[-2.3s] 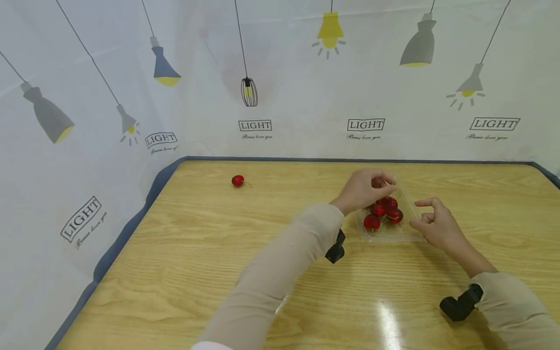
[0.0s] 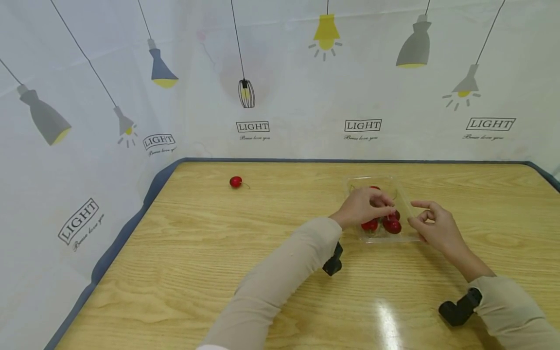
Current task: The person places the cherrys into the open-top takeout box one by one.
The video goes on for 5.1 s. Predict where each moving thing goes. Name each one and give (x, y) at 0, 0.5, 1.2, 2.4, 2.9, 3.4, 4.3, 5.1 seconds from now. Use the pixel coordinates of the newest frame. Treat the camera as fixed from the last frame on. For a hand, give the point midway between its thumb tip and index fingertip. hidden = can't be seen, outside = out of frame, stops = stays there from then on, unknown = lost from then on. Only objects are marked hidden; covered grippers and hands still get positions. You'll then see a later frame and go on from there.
left hand: (389, 207) (390, 210) (388, 202) (303, 177) (283, 174) (264, 179) (249, 181) (249, 178)

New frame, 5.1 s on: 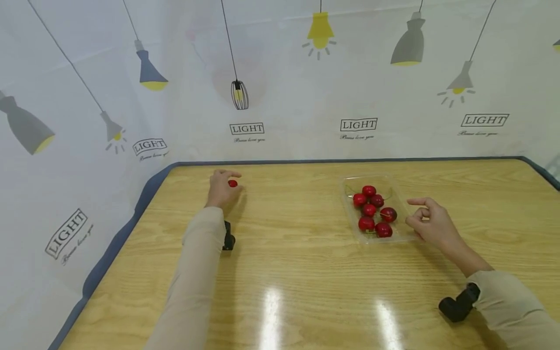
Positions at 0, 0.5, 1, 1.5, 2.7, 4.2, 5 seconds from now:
red cherry: (233, 183) (232, 184) (233, 189) (233, 191) hidden (238, 199) (256, 200)
left hand: (244, 180) (243, 183) (244, 189) (245, 191) (242, 188) (246, 186) (259, 185)

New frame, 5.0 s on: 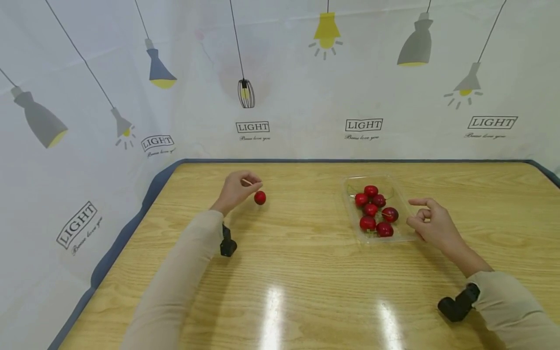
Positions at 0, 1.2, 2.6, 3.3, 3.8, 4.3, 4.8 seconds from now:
red cherry: (260, 197) (299, 185) (351, 182) (369, 191) (378, 200) (380, 205) (381, 210)
left hand: (263, 183) (305, 172) (356, 167) (371, 177) (376, 183) (380, 190) (379, 194)

